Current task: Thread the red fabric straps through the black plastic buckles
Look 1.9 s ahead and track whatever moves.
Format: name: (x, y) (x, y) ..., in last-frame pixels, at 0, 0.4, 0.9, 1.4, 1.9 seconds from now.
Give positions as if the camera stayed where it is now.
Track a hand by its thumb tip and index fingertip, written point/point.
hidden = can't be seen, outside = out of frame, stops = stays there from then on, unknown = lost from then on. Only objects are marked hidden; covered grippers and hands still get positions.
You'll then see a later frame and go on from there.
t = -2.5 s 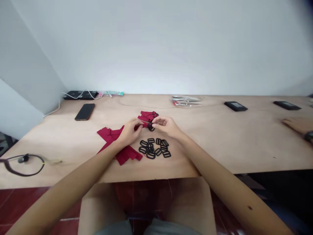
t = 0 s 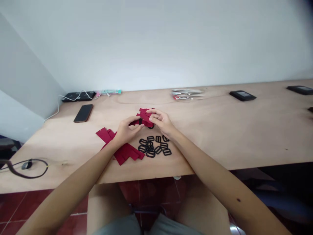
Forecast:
red fabric strap: (143, 119) (142, 123) (140, 123) stops
right hand: (148, 119)/(147, 112) (149, 122)/(146, 121) (148, 122)/(147, 120) (145, 126)/(147, 121) (145, 123)/(148, 126)

